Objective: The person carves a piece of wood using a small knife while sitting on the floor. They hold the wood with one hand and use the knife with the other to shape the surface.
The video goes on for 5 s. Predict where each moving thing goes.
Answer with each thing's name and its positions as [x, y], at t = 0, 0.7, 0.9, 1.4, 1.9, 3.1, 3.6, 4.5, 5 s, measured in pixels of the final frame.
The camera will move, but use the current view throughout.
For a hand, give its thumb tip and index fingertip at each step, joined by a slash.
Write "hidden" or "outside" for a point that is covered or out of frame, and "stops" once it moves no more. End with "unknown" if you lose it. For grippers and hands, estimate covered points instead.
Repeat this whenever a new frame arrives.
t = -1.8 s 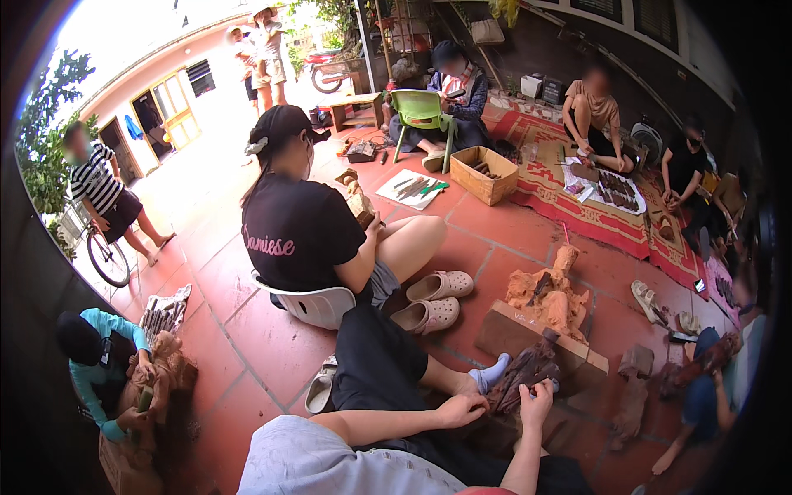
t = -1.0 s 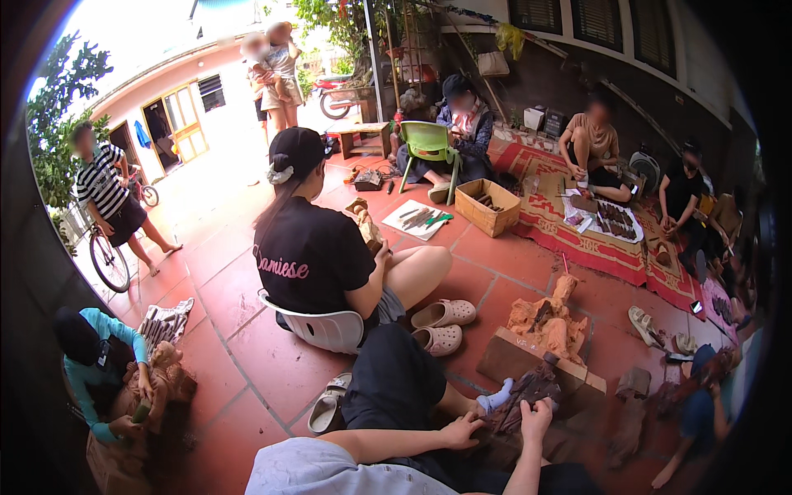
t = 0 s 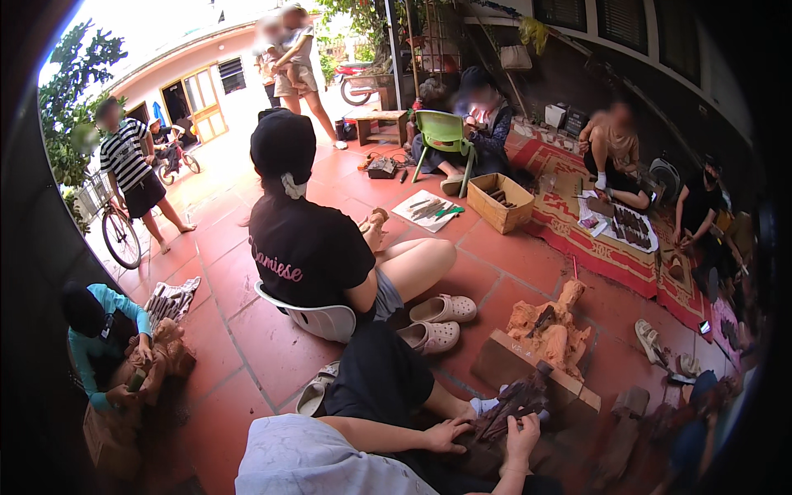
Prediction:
flat metal carving knife: [527, 421] [542, 415] [525, 418] [536, 412] [525, 418] [523, 436] [536, 424] [529, 422] [530, 418]

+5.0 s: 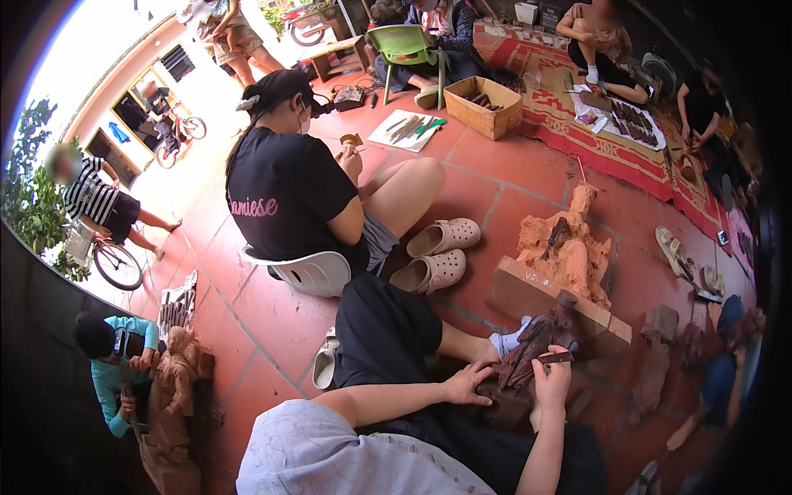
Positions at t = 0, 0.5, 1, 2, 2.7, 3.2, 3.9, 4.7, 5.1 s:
flat metal carving knife: [556, 358] [561, 357] [547, 363] [559, 356] [556, 357] [556, 350] [578, 367] [562, 329] [563, 332]
right hand: [536, 362]/[541, 360] [540, 360]/[546, 357] [533, 366]/[539, 359] [538, 360]/[544, 355] [532, 360]/[540, 355] [535, 356]/[541, 354] [553, 353]/[557, 353] [538, 342]/[544, 344] [539, 342]/[547, 347]

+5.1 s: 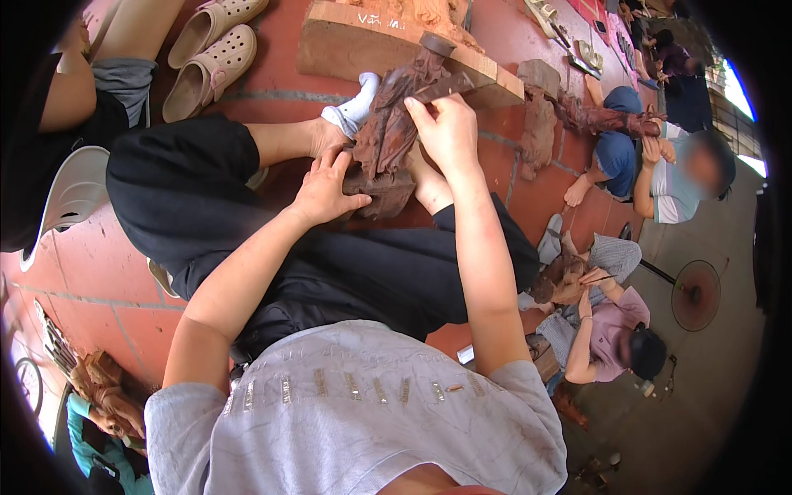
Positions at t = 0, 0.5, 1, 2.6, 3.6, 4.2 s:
flat metal carving knife: [441, 89] [438, 104] [451, 106] [488, 138] [471, 81] [461, 57]
right hand: [408, 107]/[421, 112] [407, 114]/[417, 110] [413, 113]/[420, 106] [455, 109]/[457, 110] [426, 77]/[431, 72] [418, 72]/[426, 72]

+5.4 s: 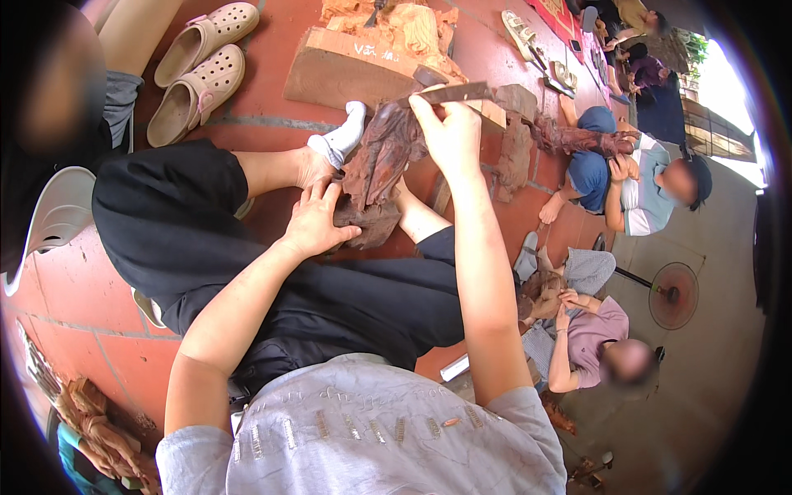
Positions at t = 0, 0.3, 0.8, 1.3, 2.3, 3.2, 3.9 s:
dark wooden figurine: [380, 161] [380, 161] [379, 167] [377, 168] [377, 165] [356, 181] [350, 179]
flat metal carving knife: [450, 94] [457, 90] [409, 87] [433, 70] [442, 85] [397, 85] [398, 85]
left hand: [354, 234]/[338, 186] [353, 235]/[337, 187] [357, 234]/[335, 185] [355, 233]/[336, 184] [356, 233]/[336, 185] [339, 229]/[323, 179] [340, 227]/[322, 175]
right hand: [412, 104]/[420, 99] [410, 101]/[418, 103] [394, 102]/[409, 110] [400, 90]/[414, 99] [402, 102]/[411, 107] [372, 105]/[387, 110] [371, 108]/[383, 110]

